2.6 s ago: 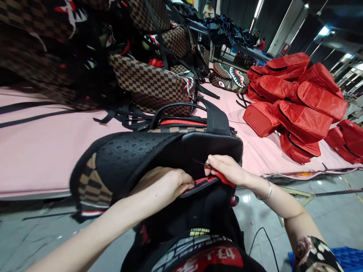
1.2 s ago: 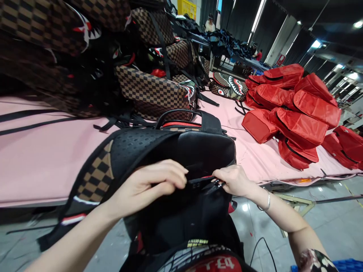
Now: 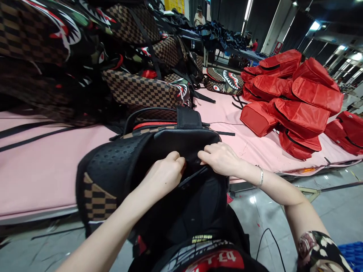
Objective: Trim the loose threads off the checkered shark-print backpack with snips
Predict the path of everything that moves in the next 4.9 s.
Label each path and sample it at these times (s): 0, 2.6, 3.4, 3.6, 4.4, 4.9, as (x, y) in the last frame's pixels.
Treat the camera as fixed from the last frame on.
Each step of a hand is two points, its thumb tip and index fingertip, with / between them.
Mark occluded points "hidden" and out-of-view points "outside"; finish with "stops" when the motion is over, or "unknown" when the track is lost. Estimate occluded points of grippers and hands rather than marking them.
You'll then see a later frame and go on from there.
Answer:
checkered shark-print backpack: (173, 181) (176, 176) (176, 180) (174, 181) (179, 168) (179, 167)
red-handled thread snips: (204, 162) (211, 115) (209, 128) (205, 133) (210, 181) (210, 183)
left hand: (181, 165)/(180, 168) (181, 152)/(176, 165) (151, 142)/(173, 145) (161, 152)/(186, 154) (191, 187)/(190, 184) (193, 187)/(189, 186)
right hand: (202, 160)/(203, 158) (199, 103)/(208, 109) (199, 123)/(202, 122) (202, 130)/(196, 127) (199, 183)/(201, 177) unknown

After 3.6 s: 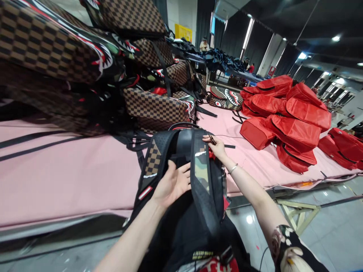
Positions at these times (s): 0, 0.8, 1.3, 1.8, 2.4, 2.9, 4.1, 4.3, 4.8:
checkered shark-print backpack: (184, 189) (186, 178) (185, 177) (185, 178) (185, 180) (184, 179) (181, 185) stops
red-handled thread snips: (212, 145) (214, 191) (214, 194) (214, 196) (211, 200) stops
left hand: (178, 161)/(196, 164) (195, 197)/(195, 194) (198, 197)/(194, 197) (198, 194)/(195, 195) (200, 186)/(196, 186) (193, 188)/(188, 195) (146, 189)/(140, 192) stops
right hand: (209, 143)/(204, 140) (204, 194)/(205, 187) unknown

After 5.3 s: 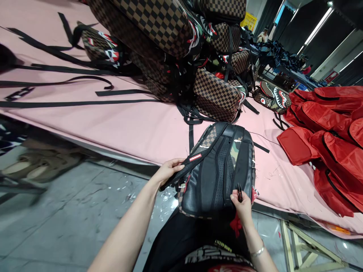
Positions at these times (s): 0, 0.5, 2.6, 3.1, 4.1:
red-handled thread snips: (240, 196) (240, 196) (238, 191) (235, 192) (224, 199)
left hand: (186, 167)/(188, 162) (185, 169)/(187, 163) (190, 173)/(186, 168) (216, 159)/(205, 144) (231, 168)/(231, 162)
right hand: (232, 195)/(233, 193) (231, 195)/(233, 192) (233, 189)/(233, 192) (232, 189)/(232, 193) (220, 201)/(219, 192)

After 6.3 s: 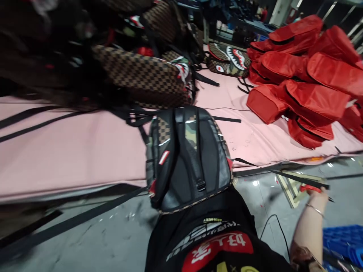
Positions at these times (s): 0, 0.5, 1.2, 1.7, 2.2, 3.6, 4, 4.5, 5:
red-handled thread snips: (313, 190) (282, 181) (235, 169) (233, 170) (240, 170) (238, 169) (237, 169) (237, 168) (246, 167)

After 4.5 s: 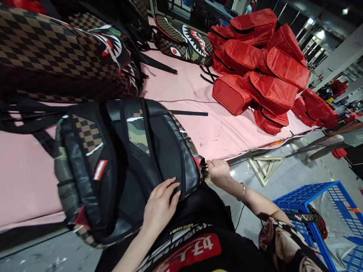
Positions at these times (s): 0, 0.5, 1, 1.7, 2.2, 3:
red-handled thread snips: (206, 167) (215, 164) (206, 158) (203, 159) (215, 168) (211, 183)
left hand: (178, 192)/(179, 185) (178, 192)/(179, 185) (178, 192)/(179, 185) (178, 190)/(179, 185) (191, 176)/(190, 172) (197, 170)/(196, 173)
right hand: (208, 167)/(209, 164) (209, 165)/(208, 163) (206, 164)/(207, 161) (200, 159)/(206, 166) (217, 157)/(213, 164) (207, 173)/(205, 183)

